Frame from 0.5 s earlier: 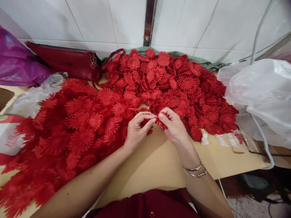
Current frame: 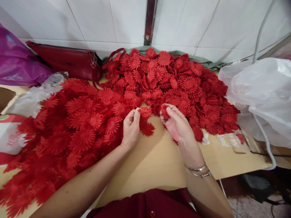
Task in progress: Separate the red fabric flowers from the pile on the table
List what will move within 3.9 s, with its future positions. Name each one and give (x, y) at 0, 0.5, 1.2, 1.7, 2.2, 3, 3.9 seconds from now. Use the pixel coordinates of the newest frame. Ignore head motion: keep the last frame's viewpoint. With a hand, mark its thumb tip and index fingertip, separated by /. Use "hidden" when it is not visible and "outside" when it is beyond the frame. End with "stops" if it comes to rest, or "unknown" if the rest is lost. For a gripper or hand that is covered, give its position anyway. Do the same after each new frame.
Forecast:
small stack of red fabric flowers: (165, 111) (164, 115) (171, 112) (166, 114) (161, 113) (159, 118) (169, 112)
red fabric flower: (145, 113) (142, 115) hidden hidden (139, 115) (144, 119) (132, 111)
red fabric flower: hidden hidden (149, 113) (145, 113) (140, 113) (145, 118) (132, 110)
left hand: (139, 110)/(142, 116) (149, 117)/(146, 107) (146, 112)/(147, 117) (147, 114)/(150, 113) (146, 114)/(145, 108) (154, 118)/(154, 114) (136, 115)/(131, 102)
right hand: (167, 108)/(166, 107) (160, 111)/(163, 114) (177, 102)/(172, 108) (158, 115)/(163, 114) (160, 112)/(159, 106) (155, 115)/(159, 117) (173, 106)/(171, 104)

